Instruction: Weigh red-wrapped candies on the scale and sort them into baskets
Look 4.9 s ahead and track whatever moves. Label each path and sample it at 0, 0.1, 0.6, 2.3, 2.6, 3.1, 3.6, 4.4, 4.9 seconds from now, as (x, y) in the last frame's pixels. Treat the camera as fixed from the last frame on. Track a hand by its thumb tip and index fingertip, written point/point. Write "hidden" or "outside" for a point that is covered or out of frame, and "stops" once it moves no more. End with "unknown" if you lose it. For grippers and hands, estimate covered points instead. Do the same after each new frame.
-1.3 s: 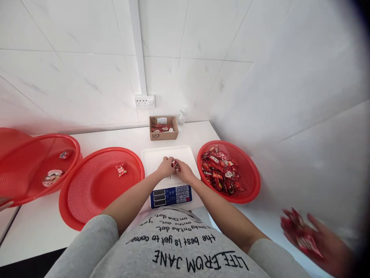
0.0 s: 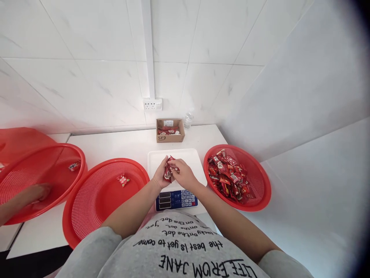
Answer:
handful of red-wrapped candies: (170, 170) (169, 170) (156, 177) (127, 153) stops
red candy packet with yellow emblem: hidden hidden hidden hidden hidden (219, 174) (179, 174) (166, 173) (166, 173)
orange-red candy packet: hidden hidden hidden hidden hidden hidden (196, 164) (189, 170) (189, 170)
left hand: (169, 156)/(175, 161) (167, 156)/(174, 161) (155, 167)/(162, 169) (133, 172)/(135, 164) (144, 172)/(143, 164) (163, 179)/(163, 171) (174, 193)/(176, 178) (174, 180)/(174, 181) (170, 185)/(173, 181)
right hand: (174, 170)/(167, 162) (173, 170)/(166, 161) (162, 182)/(158, 167) (219, 184)/(222, 173) (222, 182)/(221, 173) (222, 165)/(220, 161) (198, 164)/(195, 163) unknown

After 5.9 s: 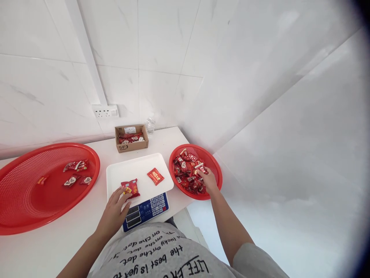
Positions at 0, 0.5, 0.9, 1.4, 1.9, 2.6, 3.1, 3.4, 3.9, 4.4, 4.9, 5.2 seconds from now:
red candy packet with yellow emblem: (129, 188) (129, 188) (129, 188) (129, 188) (131, 182) (128, 184) (127, 177) (130, 177) (131, 173) (117, 184) (130, 201) (157, 194)
orange-red candy packet: (156, 176) (156, 176) (156, 176) (156, 176) (156, 176) (150, 182) (146, 187) stops
red candy packet with pale lettering: hidden (162, 182) (138, 194) (138, 194) (144, 187) (137, 188) (131, 190) (126, 191) stops
red and white candy packet: (200, 168) (162, 171) (151, 166) (138, 174) stops
left hand: (128, 202)/(131, 195) (131, 205)/(135, 198) (131, 209)/(135, 199) (139, 208)/(143, 195) (143, 201)/(145, 187) (152, 189)/(146, 173) (149, 195)/(151, 177) (137, 182)/(133, 169) (130, 178)/(131, 168) (114, 175)/(116, 176) (127, 191)/(131, 193) (146, 194)/(146, 185)
right hand: (197, 170)/(201, 166) (159, 175)/(160, 168) (148, 168)/(151, 163) (162, 173)/(163, 167) (154, 183)/(154, 175) (178, 177)/(178, 172) (177, 180)/(176, 179) (177, 180)/(175, 180) (177, 180)/(175, 182) (175, 178)/(172, 174) (146, 192)/(145, 181) (156, 187)/(155, 181)

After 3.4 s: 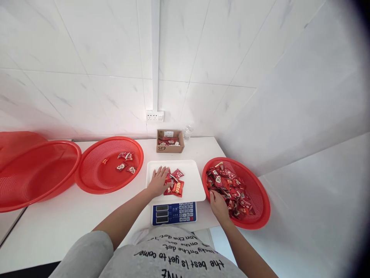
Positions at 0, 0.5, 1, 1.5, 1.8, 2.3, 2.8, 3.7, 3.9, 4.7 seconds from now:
red candy packet with yellow emblem: (165, 175) (166, 171) (156, 178) (165, 196) (190, 198) (217, 193) stops
red and white candy packet: (177, 175) (177, 175) (177, 175) (177, 175) (177, 175) (178, 172) (177, 175) (181, 182) stops
dark red candy packet: hidden hidden hidden (187, 185) (188, 184) (188, 184) (179, 182) (172, 189) stops
left hand: (172, 182)/(169, 168) (166, 176)/(168, 167) (156, 169)/(158, 170) (165, 187)/(168, 189) (180, 195)/(180, 187) (188, 183)/(183, 172) (180, 183)/(178, 171) (182, 186)/(182, 175) (174, 177)/(174, 167) unknown
right hand: (211, 192)/(208, 191) (211, 192)/(207, 193) (210, 189)/(207, 184) (182, 193)/(181, 182) (192, 191)/(189, 185) (220, 191)/(222, 187) (219, 190)/(221, 186) stops

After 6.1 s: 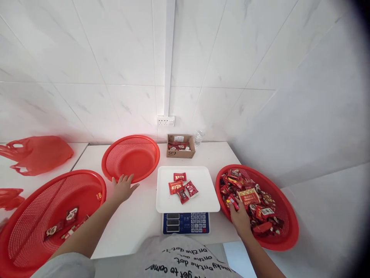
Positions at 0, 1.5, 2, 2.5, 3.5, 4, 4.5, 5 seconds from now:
red candy packet with yellow emblem: (232, 202) (231, 202) (232, 202) (231, 202) (232, 201) (223, 193) (192, 188) (187, 184)
orange-red candy packet: (175, 187) (181, 193) (160, 171) (134, 161) stops
red candy packet with pale lettering: (180, 177) (180, 177) (180, 177) (185, 173) (140, 169) (120, 168) stops
left hand: (137, 183)/(133, 175) (183, 196)/(183, 185) (164, 174)/(164, 165) (195, 188)/(189, 173) (152, 175)/(149, 166) (144, 177)/(142, 170) (189, 209)/(193, 194) (191, 201)/(193, 191)
right hand: (231, 202)/(234, 197) (231, 202)/(234, 197) (231, 202)/(234, 196) (231, 202)/(233, 196) (230, 202)/(234, 195) (224, 194)/(229, 183) (218, 204)/(217, 193) (231, 215)/(228, 204)

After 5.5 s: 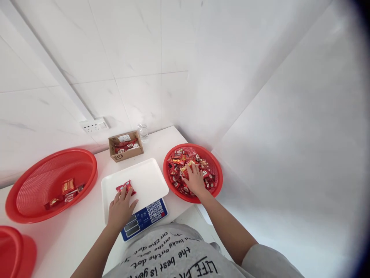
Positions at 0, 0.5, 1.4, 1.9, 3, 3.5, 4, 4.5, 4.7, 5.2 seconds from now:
red candy packet with yellow emblem: (125, 189) (121, 197) stops
gold and red snack packet: (188, 168) (197, 161) (142, 194) stops
small red patterned candy packet: hidden hidden hidden hidden hidden hidden (187, 164) (128, 186) stops
red candy packet with round logo: hidden hidden hidden hidden hidden hidden hidden (151, 176) (160, 178) (145, 178)
left hand: (134, 199)/(131, 189) (133, 202)/(130, 191) (135, 205)/(135, 190) (137, 212)/(140, 202) (131, 215)/(137, 208) (132, 216)/(137, 208) (131, 216)/(137, 208) (127, 220)/(132, 205) (126, 215)/(128, 202) (132, 206)/(133, 191)
right hand: (185, 178)/(186, 166) (195, 163)/(195, 158) (169, 176)/(167, 168) (181, 164)/(179, 157) (182, 174)/(185, 164) (180, 179)/(183, 167) (181, 167)/(185, 162) (138, 181)/(140, 174) (151, 174)/(152, 172) (150, 179)/(153, 176)

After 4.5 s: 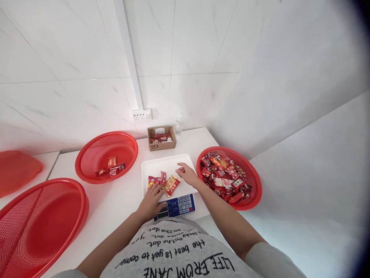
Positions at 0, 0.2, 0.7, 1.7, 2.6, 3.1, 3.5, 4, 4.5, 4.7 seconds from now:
red plastic basket: (38, 229) (38, 229) (38, 229) (38, 229) (38, 229) (38, 229) (3, 247) (85, 223) (91, 187) (91, 182)
red plastic basket: (107, 157) (107, 157) (107, 157) (107, 157) (107, 157) (107, 157) (107, 157) (62, 170) (35, 181) (35, 181)
red candy packet with round logo: (182, 170) (190, 173) (174, 170) stops
dark red candy packet: hidden (195, 183) (191, 184) (182, 181) (173, 179) (168, 178) stops
left hand: (163, 202)/(168, 190) (164, 197)/(165, 187) (168, 191)/(169, 178) (179, 191)/(177, 180) (181, 186)/(179, 172) (103, 174)/(109, 161) (82, 198)/(93, 184) (81, 186)/(76, 190) (69, 185)/(66, 184) (72, 188)/(63, 180)
right hand: (177, 170)/(177, 165) (188, 167)/(188, 166) (187, 171)/(189, 169) (183, 170)/(184, 168) (202, 179)/(202, 174) (201, 180)/(201, 177) stops

